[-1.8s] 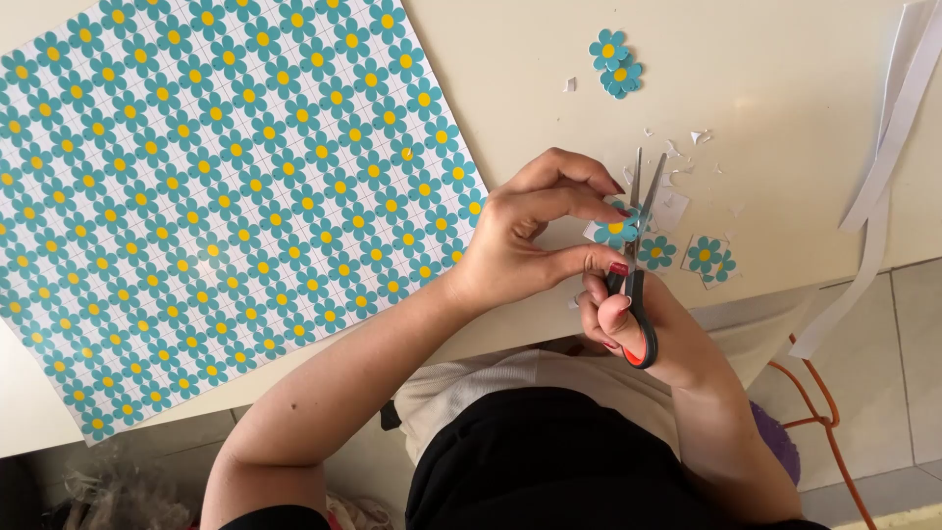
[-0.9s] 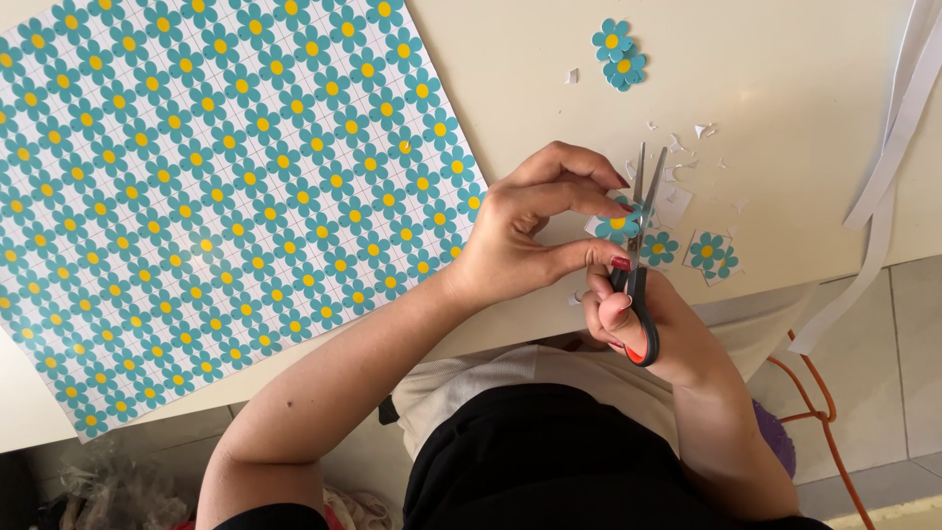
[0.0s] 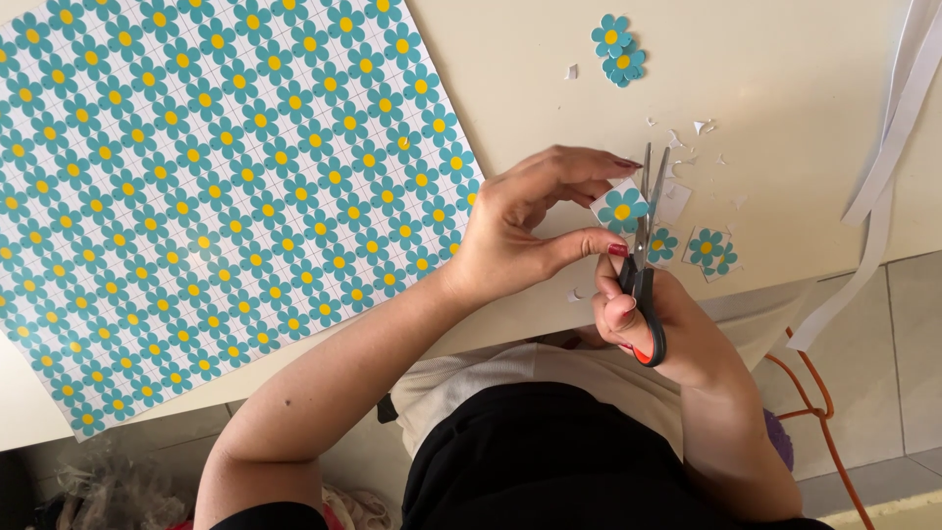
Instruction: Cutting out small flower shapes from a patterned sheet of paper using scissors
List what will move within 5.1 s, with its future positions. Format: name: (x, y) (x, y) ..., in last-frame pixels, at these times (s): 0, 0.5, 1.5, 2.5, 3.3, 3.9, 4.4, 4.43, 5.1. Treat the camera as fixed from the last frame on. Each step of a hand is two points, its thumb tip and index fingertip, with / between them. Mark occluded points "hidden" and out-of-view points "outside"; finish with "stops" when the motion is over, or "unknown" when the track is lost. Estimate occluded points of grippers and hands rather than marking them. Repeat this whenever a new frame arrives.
left hand: (630, 245)/(623, 168) (627, 238)/(612, 166) (621, 225)/(611, 153) (617, 219)/(606, 153) (606, 215)/(611, 169) (607, 211)/(598, 139) (602, 206)/(586, 146) (602, 206)/(585, 146) (600, 200)/(580, 134)
right hand: (609, 305)/(611, 318) (608, 301)/(607, 308) (603, 306)/(611, 317) (604, 312)/(612, 321) (612, 323)/(626, 322) (608, 327)/(622, 324) stops

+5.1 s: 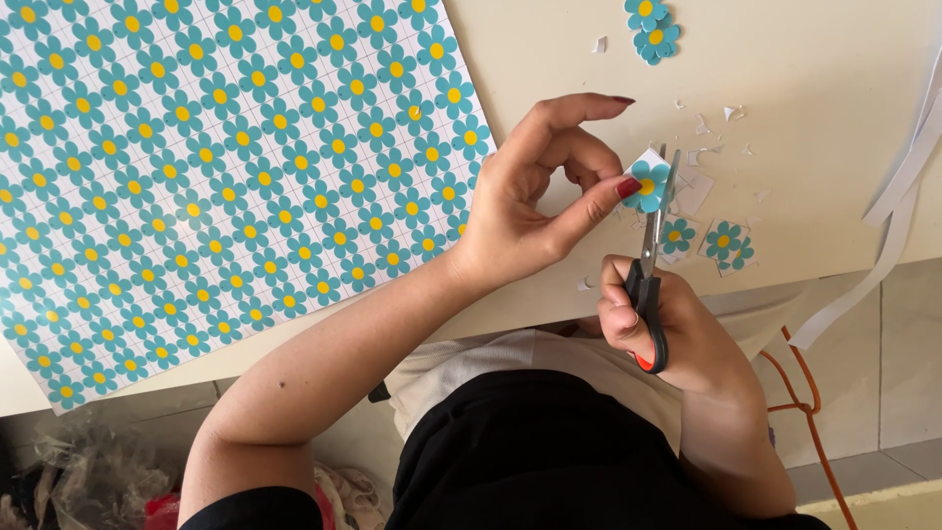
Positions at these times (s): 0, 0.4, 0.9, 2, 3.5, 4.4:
black and orange scissors: (649, 255) (645, 257) (643, 258) (640, 260) (638, 264) (715, 253)
left hand: (632, 183)/(618, 110) (630, 186)/(619, 126) (629, 184)/(615, 119) (626, 181)/(605, 107) (629, 188)/(597, 97) (615, 180)/(616, 122)
right hand: (613, 316)/(632, 315) (607, 313)/(630, 317) (611, 324)/(633, 319) (612, 332)/(628, 321) (608, 331)/(627, 324) (659, 307)/(641, 294)

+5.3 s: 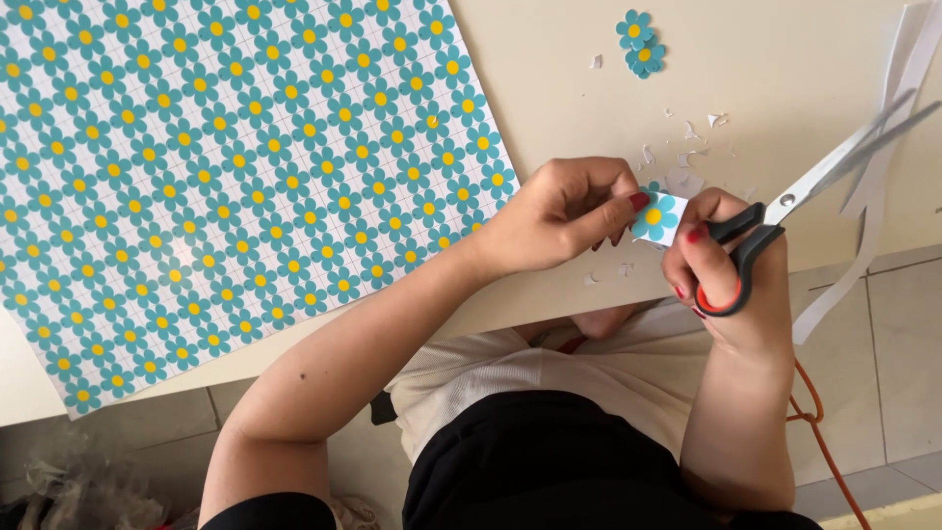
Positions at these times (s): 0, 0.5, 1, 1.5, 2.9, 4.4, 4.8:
black and orange scissors: (784, 203) (650, 264) (648, 259) (648, 256) (649, 248) (668, 262) (784, 174)
small blue paper flower with white edges: (655, 216) (644, 189) (646, 200) (647, 204) (646, 197) (639, 169) (648, 184)
left hand: (640, 201)/(621, 228) (633, 179)/(610, 205) (636, 189)/(618, 214) (637, 197)/(618, 221) (634, 190)/(617, 215) (624, 168)/(618, 190) (630, 179)/(631, 193)
right hand: (684, 224)/(689, 248) (617, 325)/(604, 293) (617, 321)/(613, 293) (610, 314)/(621, 295) (625, 310)/(633, 293) (627, 321)/(624, 297) (669, 203)/(672, 220)

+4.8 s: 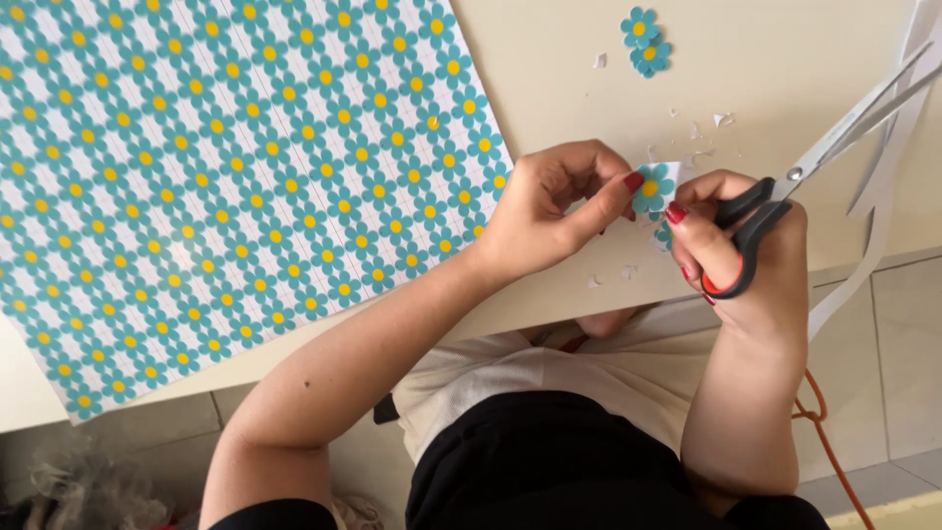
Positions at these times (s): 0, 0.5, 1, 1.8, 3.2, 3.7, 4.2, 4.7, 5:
black and orange scissors: (792, 177) (812, 187) (760, 232) (780, 193) (665, 248) (663, 240) stops
small blue paper flower with white edges: (652, 187) (664, 217) (643, 229) (661, 200) (653, 192) (651, 191) (650, 186) (645, 197) (645, 198)
left hand: (634, 182)/(635, 197) (653, 229)/(648, 241) (636, 240)/(622, 248) (637, 200)/(628, 225) (632, 219)/(629, 237) (631, 228)/(631, 246) (630, 202)/(634, 236) (636, 222)/(641, 252) (636, 225)/(646, 252)
right hand: (674, 206)/(677, 223) (720, 217)/(713, 204) (722, 247)/(683, 255) (664, 220)/(680, 236) (617, 308)/(611, 274) (613, 297)/(618, 308) (623, 291)/(612, 277) (620, 295)/(621, 305) (620, 296)/(629, 313)

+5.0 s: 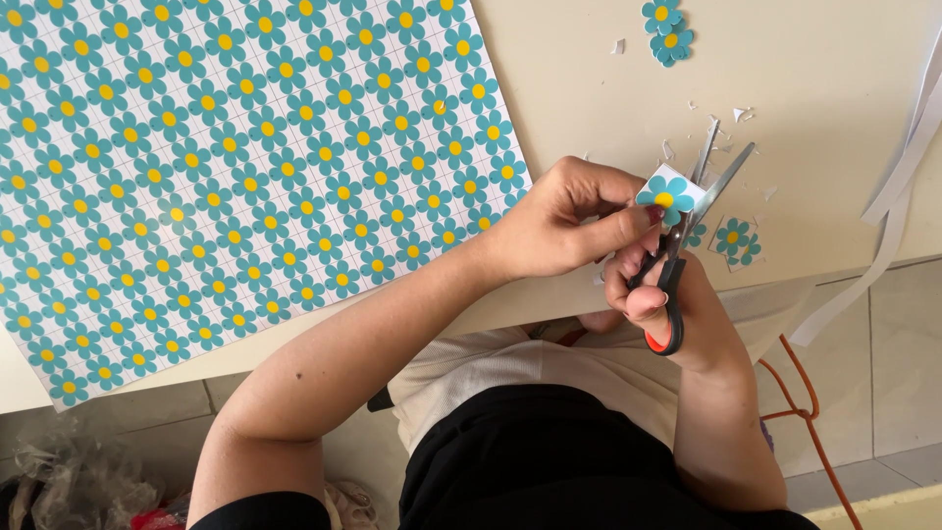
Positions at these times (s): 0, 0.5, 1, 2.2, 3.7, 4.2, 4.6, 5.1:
black and orange scissors: (676, 238) (676, 239) (680, 244) (677, 253) (668, 255) stops
left hand: (654, 225)/(662, 254) (655, 224)/(663, 256) (654, 230)/(650, 261) (652, 222)/(635, 255) (642, 204)/(616, 235) (644, 201)/(620, 236) (641, 203)/(631, 232) (643, 209)/(616, 236)
right hand: (632, 298)/(638, 313) (636, 298)/(637, 320) (626, 299)/(636, 285) (634, 305)/(652, 307) (617, 303)/(634, 300) (613, 309)/(633, 307) (617, 297)/(633, 295) (625, 303)/(639, 297)

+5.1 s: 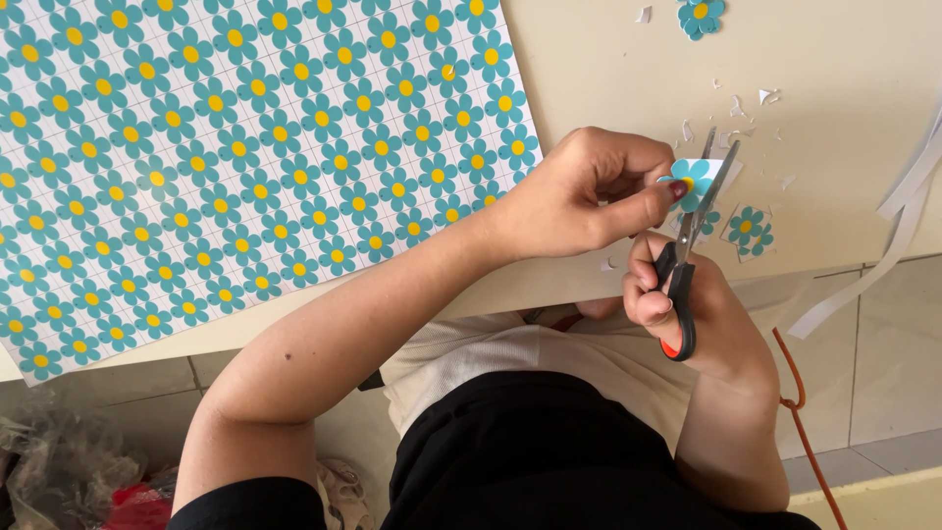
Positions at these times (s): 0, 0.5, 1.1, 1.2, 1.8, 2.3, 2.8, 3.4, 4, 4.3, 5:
black and orange scissors: (683, 244) (681, 245) (688, 241) (688, 241) (682, 245) (680, 247) (679, 249) (679, 252) (679, 245) (680, 247) (855, 190)
small blue paper flower with white edges: (689, 184) (682, 186) (697, 180) (696, 180) (693, 183) (690, 187) (690, 189) (687, 199) (685, 192) (687, 194) (710, 182)
left hand: (665, 193)/(634, 221) (677, 195)/(618, 210) (667, 191)/(640, 215) (671, 194)/(632, 214) (668, 198)/(626, 217) (667, 198)/(628, 217) (663, 199)/(625, 218) (671, 209)/(625, 228) (666, 202)/(628, 226) (671, 205)/(636, 231) (684, 193)/(673, 227)
right hand: (633, 290)/(646, 284) (643, 297)/(655, 297) (646, 293)/(656, 291) (644, 293)/(655, 292) (640, 297)/(653, 294) (646, 308)/(656, 300) (647, 312)/(654, 303) (648, 310)/(651, 300) (645, 301)/(650, 294) (646, 303)/(649, 296) (720, 212)/(727, 227)

